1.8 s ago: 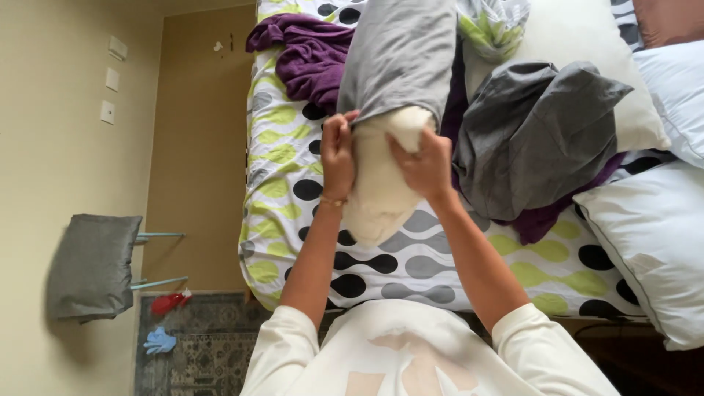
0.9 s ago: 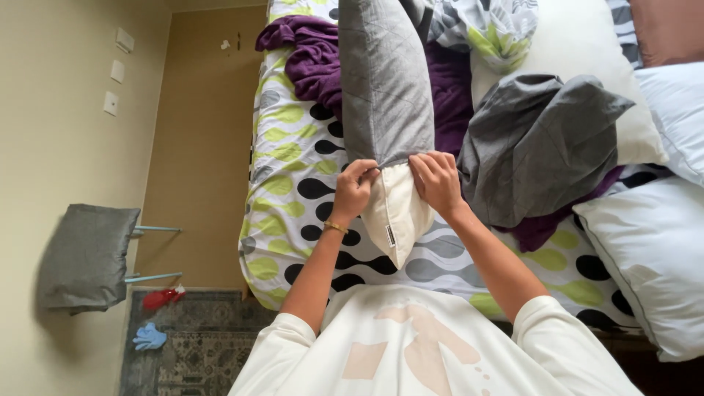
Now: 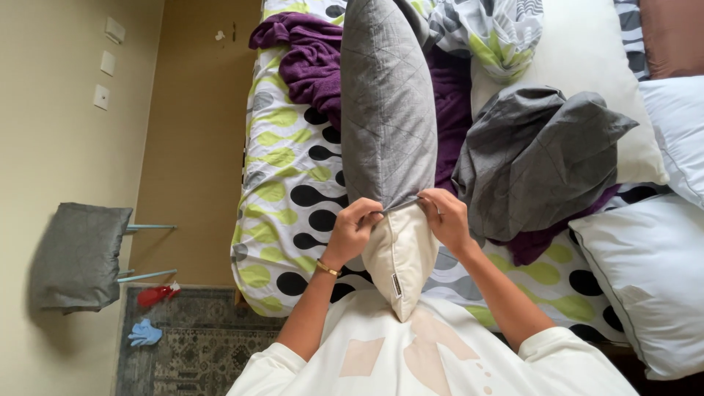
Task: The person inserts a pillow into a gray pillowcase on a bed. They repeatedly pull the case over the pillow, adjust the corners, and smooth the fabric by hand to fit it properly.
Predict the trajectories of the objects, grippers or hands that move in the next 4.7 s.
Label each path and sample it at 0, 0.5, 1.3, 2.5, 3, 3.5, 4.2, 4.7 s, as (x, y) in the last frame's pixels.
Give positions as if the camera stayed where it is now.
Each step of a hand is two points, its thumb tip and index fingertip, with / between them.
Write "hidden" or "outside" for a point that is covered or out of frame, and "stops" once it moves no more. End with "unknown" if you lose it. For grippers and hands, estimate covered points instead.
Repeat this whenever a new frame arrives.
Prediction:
gray pillowcase: (388, 110) (392, 139) (374, 168) (377, 173) (380, 173) (366, 165) (358, 129) (358, 100)
cream pillow: (399, 253) (403, 275) (380, 301) (384, 310) (385, 303) (386, 284) (361, 250) (363, 176)
left hand: (378, 212)/(385, 212) (370, 261)/(382, 261) (360, 273)/(364, 270) (360, 286)/(364, 285) (360, 287)/(363, 289) (349, 281)/(351, 285) (320, 162)/(318, 167) (341, 168)/(337, 153)
right hand: (425, 197)/(419, 195) (415, 225)/(410, 225) (409, 289)/(407, 296) (415, 287)/(411, 296) (418, 283)/(418, 291) (427, 232)/(419, 208) (411, 161)/(410, 167) (395, 155)/(394, 143)

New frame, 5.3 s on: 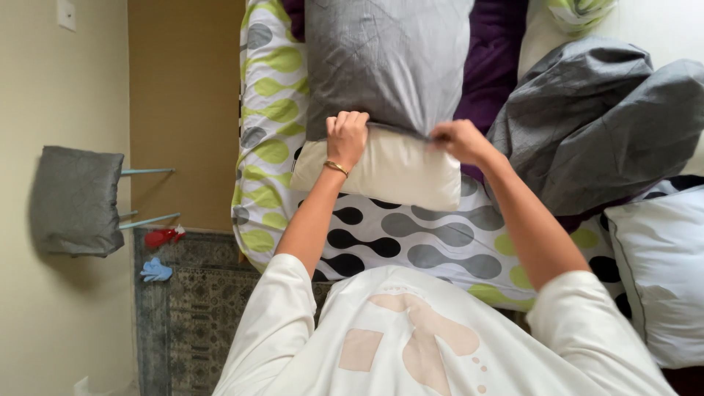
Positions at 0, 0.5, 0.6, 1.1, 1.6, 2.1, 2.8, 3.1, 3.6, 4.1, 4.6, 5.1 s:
gray pillowcase: (387, 64) (406, 87) (409, 90) (429, 103) (429, 106) (419, 97) (421, 80) (420, 78) (423, 81) (414, 97) (409, 112) (404, 123)
cream pillow: (385, 168) (390, 196) (380, 201) (379, 211) (367, 216) (383, 220) (383, 217) (382, 216) (389, 219) (379, 232) (377, 242) (373, 256)
left hand: (362, 123)/(369, 118) (376, 167)/(379, 165) (370, 161)/(372, 159) (369, 168)/(373, 170) (361, 184)/(364, 185) (358, 200)/(358, 197) (349, 33)/(345, 43) (348, 30)/(349, 31) (353, 32)/(345, 38) (343, 54)/(336, 58) (331, 89)/(330, 92) (330, 106)/(328, 107)
right hand: (431, 149)/(431, 140) (445, 172)/(441, 167) (434, 201)/(433, 196) (427, 207)/(423, 208) (412, 224)/(410, 225) (435, 198)/(435, 197) (505, 70)/(502, 81) (496, 74)/(493, 76) (512, 65)/(504, 67) (479, 136)/(478, 134) (478, 141)/(474, 136) (470, 155)/(467, 150)

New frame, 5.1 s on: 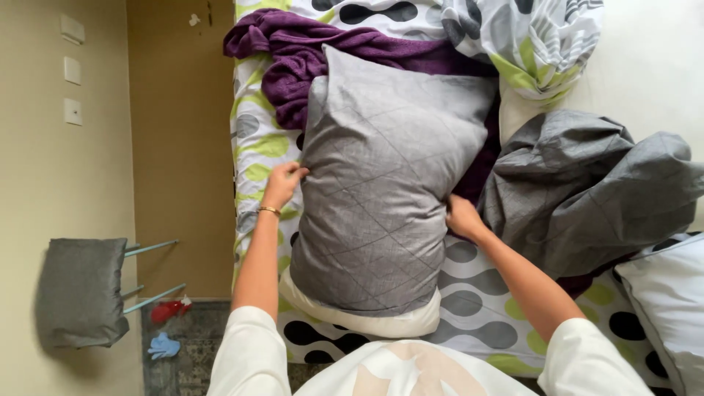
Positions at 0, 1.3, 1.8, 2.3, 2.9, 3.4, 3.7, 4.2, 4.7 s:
cream pillow: (365, 323) (369, 317) (370, 316) (381, 343) (388, 350) stops
left hand: (306, 177)/(305, 177) (306, 184)/(303, 185) (318, 170)/(320, 167) (402, 161)/(391, 165) (373, 111)/(356, 86) (387, 123)/(373, 98) (395, 116)/(387, 114) (414, 131)/(401, 127) (397, 132)/(388, 125)
right hand: (449, 208)/(447, 203) (436, 184)/(442, 186) (387, 178)/(425, 164) (410, 124)/(418, 114) (399, 115)/(415, 117) (415, 107)/(421, 114) (418, 102)/(418, 109) (428, 95)/(425, 103) (424, 91)/(421, 98)

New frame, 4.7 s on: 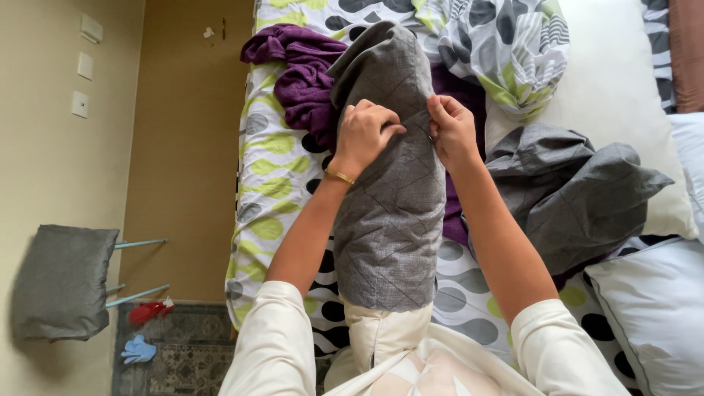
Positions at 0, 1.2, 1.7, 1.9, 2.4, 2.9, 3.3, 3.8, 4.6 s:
gray pillowcase: (391, 171) (380, 176) (377, 176) (377, 176) (370, 184) (373, 192) (384, 187) (386, 176) (387, 167)
cream pillow: (386, 332) (380, 332) (378, 333) (377, 334) (372, 337) (368, 331) (375, 331) (377, 335) (373, 328)
left hand: (405, 131)/(398, 124) (380, 131)/(366, 132) (378, 133)/(362, 132) (379, 133)/(363, 133) (378, 141)/(370, 143) (376, 197)/(375, 203) (404, 192)/(405, 194) (421, 146)/(420, 142) (379, 153)/(371, 146)
right hand: (432, 95)/(428, 102) (397, 146)/(407, 149) (395, 151)/(405, 152) (396, 154)/(406, 154) (379, 171)/(389, 170) (392, 227)/(396, 223) (403, 118)/(427, 125) (409, 86)/(420, 90) (415, 125)/(424, 130)

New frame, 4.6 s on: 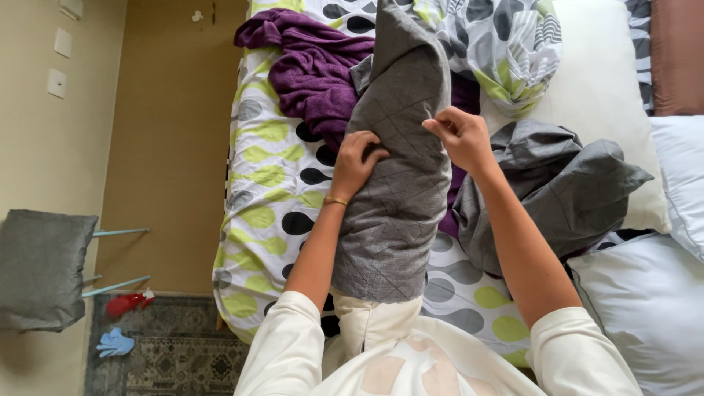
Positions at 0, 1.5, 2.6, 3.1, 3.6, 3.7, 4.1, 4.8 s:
gray pillowcase: (396, 163) (418, 194) (422, 213) (400, 218) (407, 226) (408, 224) (415, 219) (411, 206)
cream pillow: (376, 322) (414, 332) (404, 365) (397, 369) (410, 375) (408, 367) (410, 360) (409, 352)
left hand: (388, 148)/(380, 141) (408, 304)/(401, 276) (377, 328)/(394, 330) (372, 326)/(383, 333) (380, 354)/(387, 360) (372, 330)/(381, 337) (382, 310)/(392, 321) (408, 327)/(402, 296)
right hand: (426, 122)/(435, 127) (439, 292)/(433, 292) (419, 334)/(409, 343) (415, 350)/(419, 355) (430, 352)/(417, 332) (437, 333)/(425, 329) (427, 324)/(426, 308) (438, 310)/(429, 302)

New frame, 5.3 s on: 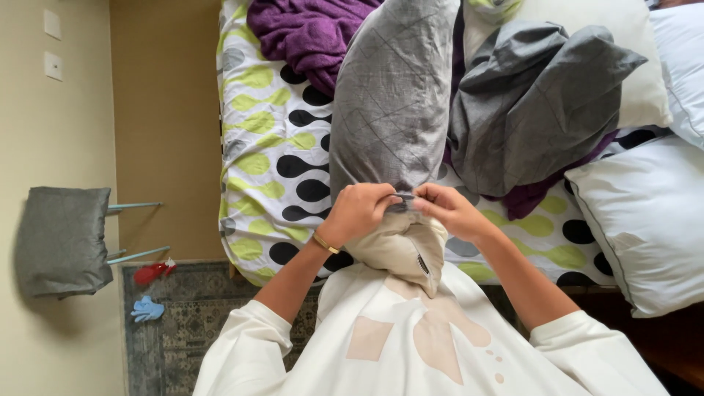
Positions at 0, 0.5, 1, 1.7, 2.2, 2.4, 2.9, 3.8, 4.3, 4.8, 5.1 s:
gray pillowcase: (392, 101) (393, 104) (417, 109) (382, 116) (415, 48) (392, 52) (365, 60) (366, 97) (373, 97) (374, 93) (370, 73)
cream pillow: (404, 245) (401, 251) (403, 250) (393, 262) (418, 183) (407, 172) (386, 172) (400, 209) (390, 218) (392, 210) (397, 197)
left hand: (399, 198)/(393, 199) (388, 209)/(395, 194) (383, 216)/(395, 216) (370, 239)/(376, 239) (340, 140)/(345, 128) (332, 153)/(336, 141) (338, 155)/(336, 140) (348, 216)/(345, 214) (341, 219)/(340, 219) (372, 150)/(340, 136) (366, 115)/(339, 121)
right hand: (415, 205)/(410, 202) (420, 220)/(415, 222) (425, 211)/(418, 203) (406, 238)/(405, 243) (344, 135)/(346, 130) (344, 157)/(340, 149) (403, 128)/(403, 112) (429, 179)/(428, 178) (432, 194)/(428, 199) (448, 186)/(452, 155) (434, 156)/(430, 143)

